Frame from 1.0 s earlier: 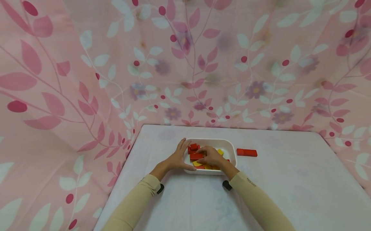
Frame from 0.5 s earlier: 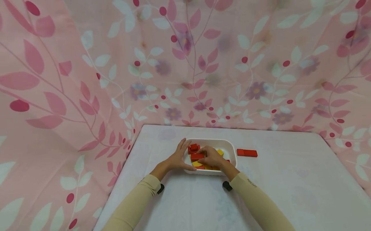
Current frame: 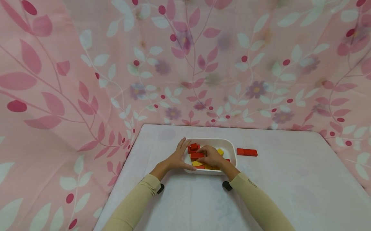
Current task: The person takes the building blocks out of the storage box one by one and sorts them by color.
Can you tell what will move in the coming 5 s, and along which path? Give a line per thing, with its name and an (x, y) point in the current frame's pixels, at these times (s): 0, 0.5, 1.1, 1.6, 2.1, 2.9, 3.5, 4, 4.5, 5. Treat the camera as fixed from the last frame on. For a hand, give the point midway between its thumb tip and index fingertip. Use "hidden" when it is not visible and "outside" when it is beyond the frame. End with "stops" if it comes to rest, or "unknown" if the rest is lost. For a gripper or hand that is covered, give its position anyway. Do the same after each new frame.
red rectangular block: (197, 155) (197, 154) (197, 153) (198, 151) (203, 148) (221, 148) (244, 145) (254, 147) (263, 149) (267, 152)
right hand: (195, 157) (196, 156) (195, 154) (197, 152) (201, 151) (220, 150) (242, 147) (254, 149) (263, 150) (266, 154)

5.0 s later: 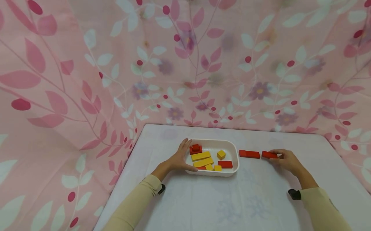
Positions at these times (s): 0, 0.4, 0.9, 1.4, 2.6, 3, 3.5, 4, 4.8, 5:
right hand: (269, 156) (267, 157) (265, 157) (265, 156) (267, 156) (273, 154) (275, 145) (264, 143) (247, 143) (243, 145)

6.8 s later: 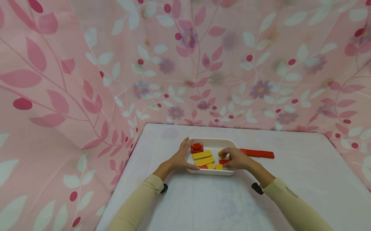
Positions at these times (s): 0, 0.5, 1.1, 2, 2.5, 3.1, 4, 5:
red rectangular block: (225, 163) (224, 163) (223, 160) (225, 157) (227, 158) (227, 159) (255, 153) (285, 158)
right hand: (220, 163) (220, 167) (218, 164) (219, 159) (220, 161) (221, 162) (250, 155) (280, 159)

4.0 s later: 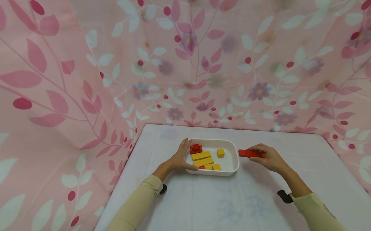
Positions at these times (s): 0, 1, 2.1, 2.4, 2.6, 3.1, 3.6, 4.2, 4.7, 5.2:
red rectangular block: (253, 153) (282, 158) (279, 157) stops
right hand: (249, 155) (278, 159) (276, 159) (274, 159) (274, 159) (277, 156) (272, 148) (252, 145) (234, 147) (215, 155)

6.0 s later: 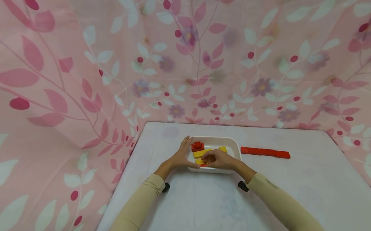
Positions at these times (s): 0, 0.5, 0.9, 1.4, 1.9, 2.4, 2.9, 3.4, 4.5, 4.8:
red rectangular block: (203, 166) (204, 166) (203, 165) (202, 163) (201, 160) (205, 154) (217, 150) (240, 148) (250, 157) (249, 158)
right hand: (203, 164) (202, 166) (202, 167) (202, 165) (202, 161) (207, 155) (220, 151) (242, 149) (252, 157) (252, 158)

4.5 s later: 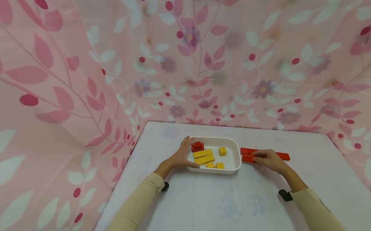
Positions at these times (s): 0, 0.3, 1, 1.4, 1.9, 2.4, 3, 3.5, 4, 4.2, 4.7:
right hand: (252, 158) (251, 159) (251, 161) (251, 161) (253, 160) (252, 151) (239, 143) (227, 138) (214, 135) (209, 137) (200, 144)

